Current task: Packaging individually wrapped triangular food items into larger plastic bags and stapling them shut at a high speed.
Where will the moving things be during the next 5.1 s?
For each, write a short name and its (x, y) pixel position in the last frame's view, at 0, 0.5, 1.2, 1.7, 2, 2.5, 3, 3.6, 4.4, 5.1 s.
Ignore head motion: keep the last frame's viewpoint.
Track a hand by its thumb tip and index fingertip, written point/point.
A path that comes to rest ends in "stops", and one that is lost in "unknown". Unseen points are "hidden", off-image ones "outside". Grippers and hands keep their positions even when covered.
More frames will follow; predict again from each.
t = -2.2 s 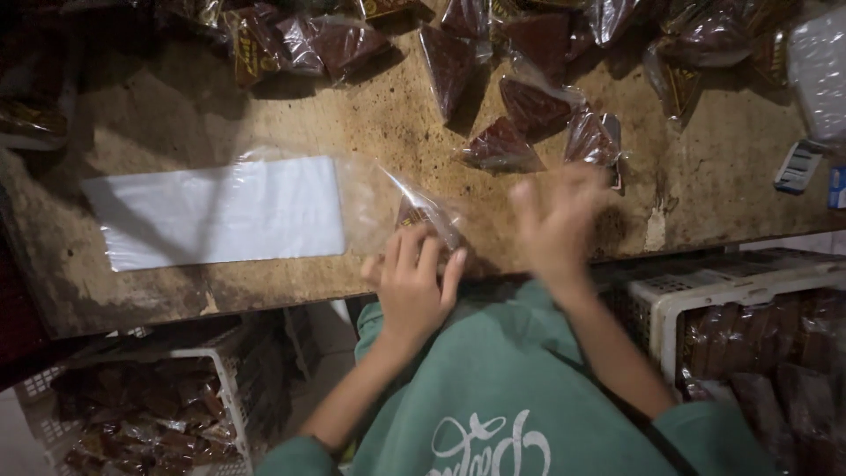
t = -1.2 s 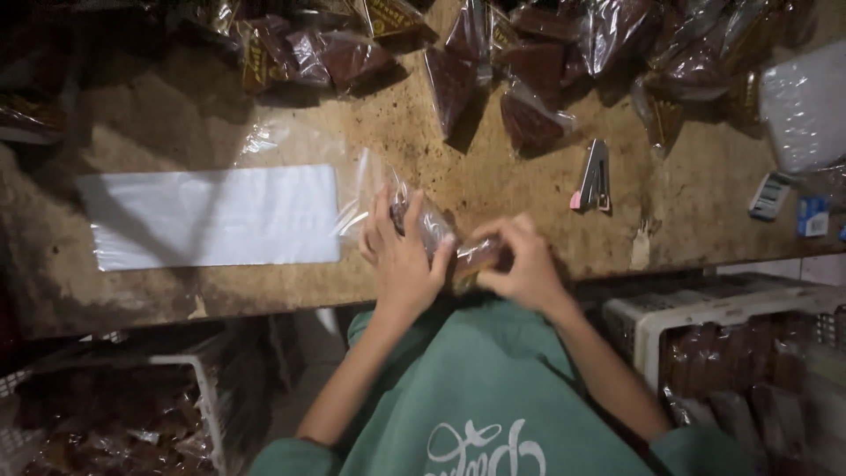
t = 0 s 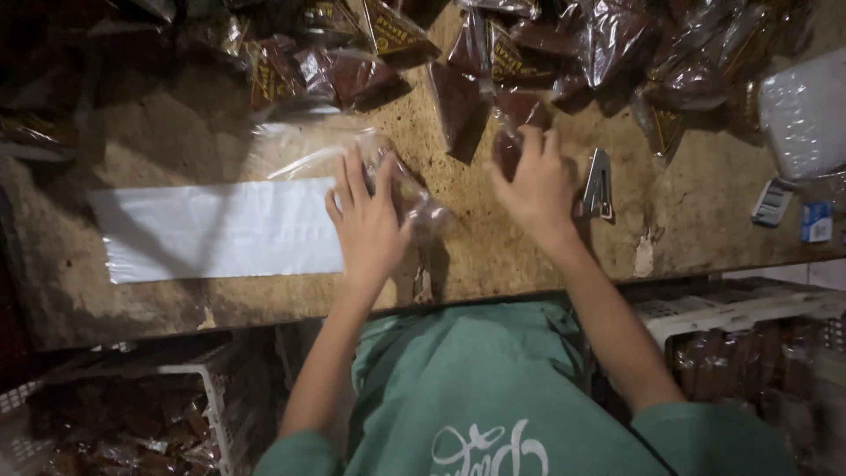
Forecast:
long clear plastic bag: (350, 169) (354, 166) (354, 167) (354, 167) (358, 178) (393, 214) (376, 201) (376, 195) (380, 207) (371, 192)
wrapped brown triangular snack: (372, 206) (359, 186) (357, 185) (357, 185) (356, 187) (366, 213) (353, 196) (334, 178) (338, 184) (341, 189)
wrapped brown triangular snack: (412, 213) (393, 185) (392, 190) (392, 190) (394, 195) (397, 217) (391, 200) hidden hidden (380, 192)
wrapped brown triangular snack: (510, 151) (506, 174) (475, 276) (475, 213) (487, 198) (451, 230) (437, 219) hidden hidden hidden
wrapped brown triangular snack: (521, 108) (553, 112) (469, 266) (472, 222) (486, 206) (447, 226) (426, 222) hidden hidden hidden
wrapped brown triangular snack: (452, 100) (452, 100) (452, 100) (452, 100) (452, 100) (452, 100) (452, 100) (452, 100) (463, 144) (515, 238)
wrapped brown triangular snack: (360, 77) (360, 77) (360, 77) (360, 77) (360, 77) (360, 77) (360, 77) (360, 77) (357, 121) (505, 234)
left hand: (415, 217)/(390, 162) (422, 237)/(417, 208) (470, 229)/(486, 217) (470, 244)/(448, 211) (410, 246)/(399, 234) (431, 253)/(429, 253) (458, 255)/(452, 254) (420, 199)/(413, 172) (341, 80)/(322, 71) (459, 252)/(426, 207)
right hand: (493, 159)/(523, 125) (515, 136)/(521, 112) (480, 313)/(461, 250) (469, 225)/(498, 179) (478, 221)/(493, 174) (449, 226)/(447, 201) (451, 244)/(450, 217) (458, 160)/(466, 156) (444, 179)/(454, 153) (511, 258)/(513, 227)

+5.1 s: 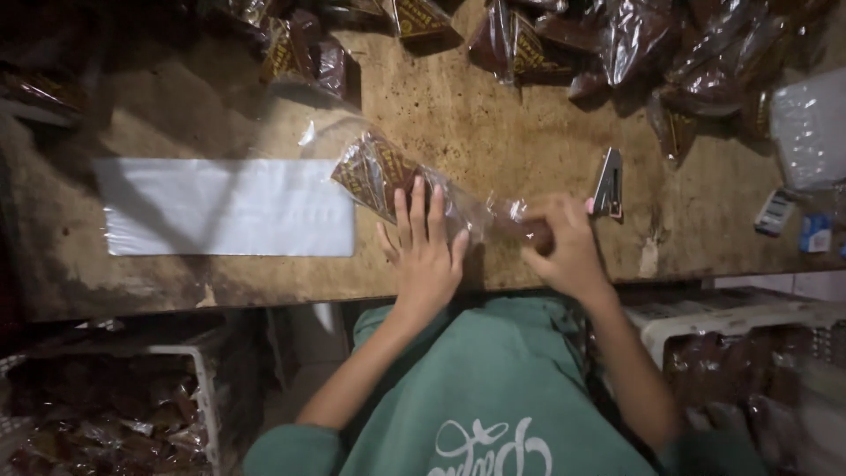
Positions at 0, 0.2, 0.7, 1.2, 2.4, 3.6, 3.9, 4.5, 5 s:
long clear plastic bag: (383, 172) (393, 178) (366, 160) (386, 124) (381, 134) (394, 152) (396, 155) (436, 178) (453, 192)
wrapped brown triangular snack: (354, 167) (352, 167) (339, 149) hidden hidden hidden hidden hidden hidden
wrapped brown triangular snack: (393, 172) (390, 174) (376, 160) hidden hidden hidden hidden hidden hidden
wrapped brown triangular snack: (522, 227) (494, 232) (443, 208) hidden hidden hidden hidden hidden hidden
wrapped brown triangular snack: (513, 222) (488, 230) (439, 208) hidden hidden hidden hidden hidden hidden
wrapped brown triangular snack: hidden hidden hidden hidden (566, 126) (464, 205) (462, 215) (487, 222) (502, 224)
left hand: (467, 238)/(438, 191) (485, 259)/(461, 204) (435, 250)/(440, 232) (410, 200)/(416, 219) (529, 163)/(526, 116) (465, 238)/(462, 237) (485, 248)/(465, 239) (531, 256)/(519, 248) (547, 262)/(540, 253)
right hand: (517, 248)/(521, 216) (482, 255)/(500, 210) (462, 206)/(446, 190) (489, 200)/(488, 193) (539, 155)/(564, 109) (478, 221)/(478, 195) (488, 226)/(481, 206) (511, 250)/(511, 231) (517, 254)/(522, 231)

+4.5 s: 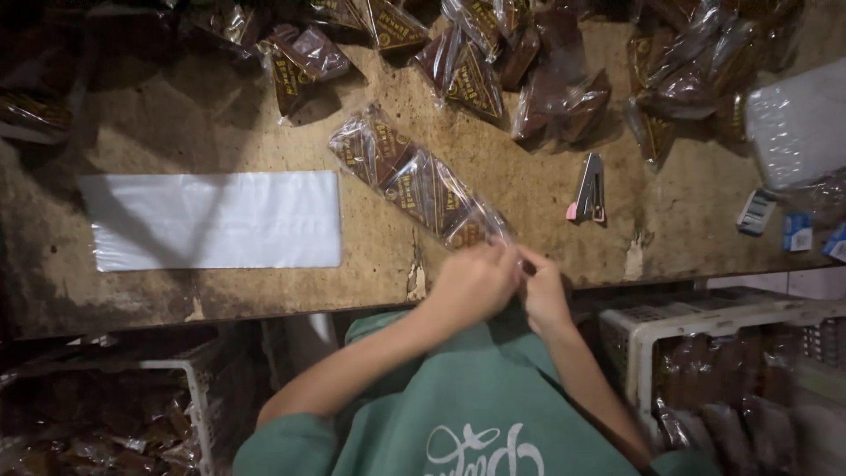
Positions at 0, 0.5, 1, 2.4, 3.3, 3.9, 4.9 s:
metal stapler with pink tips: (588, 189) (588, 189) (588, 189) (588, 189) (588, 189) (588, 189) (629, 268)
long clear plastic bag: (420, 185) (438, 199) (438, 205) (481, 320) (547, 262) (536, 249) (524, 239)
left hand: (515, 261)/(504, 254) (532, 267)/(525, 258) (513, 278)/(508, 232) (517, 325)/(494, 292) (551, 250)/(536, 250) (554, 263)/(534, 237) (552, 275)/(556, 264)
right hand: (498, 255)/(498, 236) (505, 258)/(510, 236) (563, 203)/(519, 196) (499, 303)/(505, 303) (553, 261)/(558, 242) (587, 177)/(620, 170) (671, 326)/(581, 252)

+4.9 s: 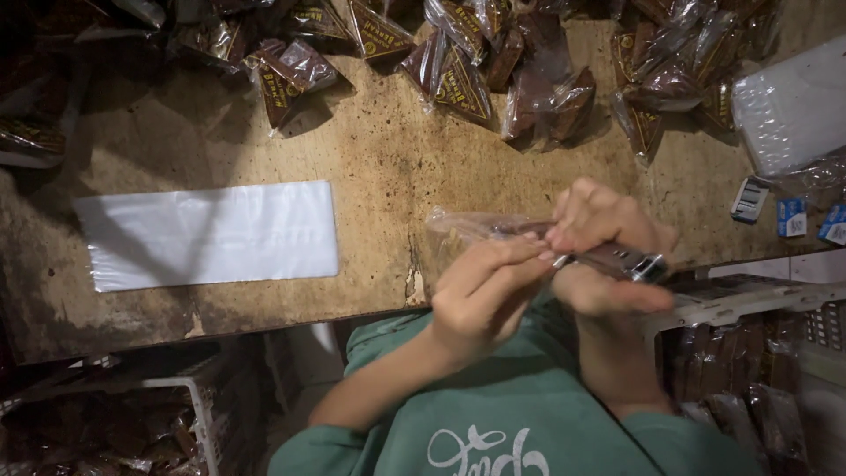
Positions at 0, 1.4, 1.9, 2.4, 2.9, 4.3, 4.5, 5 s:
metal stapler with pink tips: (615, 262) (602, 166) (602, 166) (602, 166) (602, 166) (601, 219) (583, 229) (580, 162)
long clear plastic bag: (509, 238) (424, 210) stops
wrapped brown triangular snack: (571, 107) (495, 194) (491, 229) (473, 223) (510, 239) (522, 238) (519, 251) (465, 237)
left hand: (542, 273)/(545, 262) (517, 223)/(474, 167) (487, 225)/(463, 206) (447, 201)/(446, 211) (506, 265)/(496, 232) (535, 237)/(531, 230) (541, 244)/(539, 240) (448, 211)/(448, 202)
right hand: (660, 317)/(569, 249) (531, 179)/(541, 168) (599, 174)/(587, 188) (500, 228)/(507, 243) (533, 241)/(547, 204) (665, 195)/(598, 200) (627, 211)/(572, 223) (567, 165)/(591, 159)

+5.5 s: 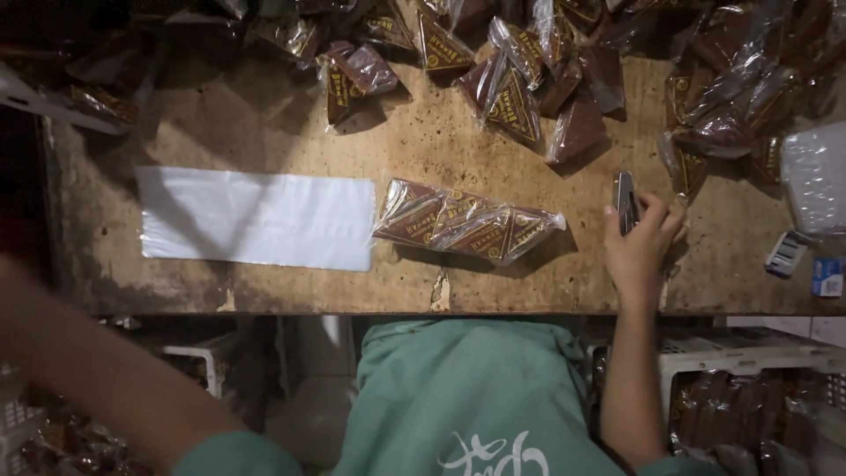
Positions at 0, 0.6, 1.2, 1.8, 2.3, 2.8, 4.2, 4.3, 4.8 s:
metal stapler with pink tips: (624, 202) (666, 208) stops
long clear plastic bag: (467, 222) (528, 205) (703, 357) outside hidden hidden hidden hidden hidden
long clear plastic bag: hidden hidden hidden hidden (282, 220) (289, 211) (382, 205) (384, 196) (397, 207)
wrapped brown triangular snack: hidden hidden hidden hidden hidden hidden (518, 170) (503, 209) (523, 225)
left hand: (30, 223)/(8, 187) (520, 264)/(487, 189) (694, 414)/(678, 334) (460, 228)/(449, 205) (346, 230)/(322, 229) (371, 222)/(354, 224) (450, 250)/(433, 239) (447, 243)/(433, 238) (436, 252)/(428, 248)
right hand: (606, 211)/(644, 197) (596, 256)/(610, 225) (663, 363)/(715, 334) outside (602, 154)/(638, 119) (514, 103)/(557, 38) (484, 179)/(523, 142) (481, 216)/(517, 171) (495, 235)/(543, 189)

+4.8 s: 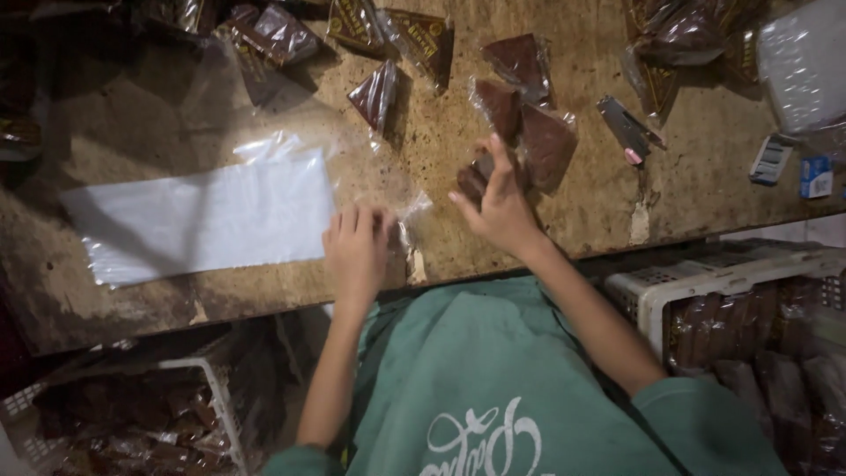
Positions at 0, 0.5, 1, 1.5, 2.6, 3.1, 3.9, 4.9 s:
long clear plastic bag: (337, 185) (356, 189) (354, 181) (344, 180) (347, 155) (346, 127) (349, 147) (369, 158)
wrapped brown triangular snack: (477, 178) (419, 253) (416, 213) hidden (371, 189) (339, 156) (335, 152) (347, 164)
wrapped brown triangular snack: (547, 143) (547, 143) (547, 143) (512, 168) (420, 202) (378, 155) (378, 167) (387, 160)
wrapped brown triangular snack: (375, 97) (375, 97) (375, 97) (449, 163) (422, 207) (404, 190) (376, 165) (387, 157)
wrapped brown triangular snack: (497, 106) (497, 106) (497, 106) (497, 106) (497, 106) (524, 109) (480, 144) (428, 196)
wrapped brown triangular snack: (520, 65) (520, 65) (520, 65) (520, 65) (520, 65) (520, 65) (495, 115) (440, 190)
left hand: (391, 225)/(381, 222) (384, 246)/(388, 237) (444, 236)/(424, 232) (446, 165)/(444, 175) (409, 234)/(412, 184) (453, 206)/(434, 178) (409, 241)/(396, 211) (450, 230)/(422, 219)
right hand: (451, 195)/(490, 136) (445, 273)/(416, 227) (479, 186)/(493, 165) (502, 190)/(517, 141) (449, 210)/(428, 182) (480, 140)/(505, 131) (463, 164)/(475, 116) (457, 209)/(454, 179)

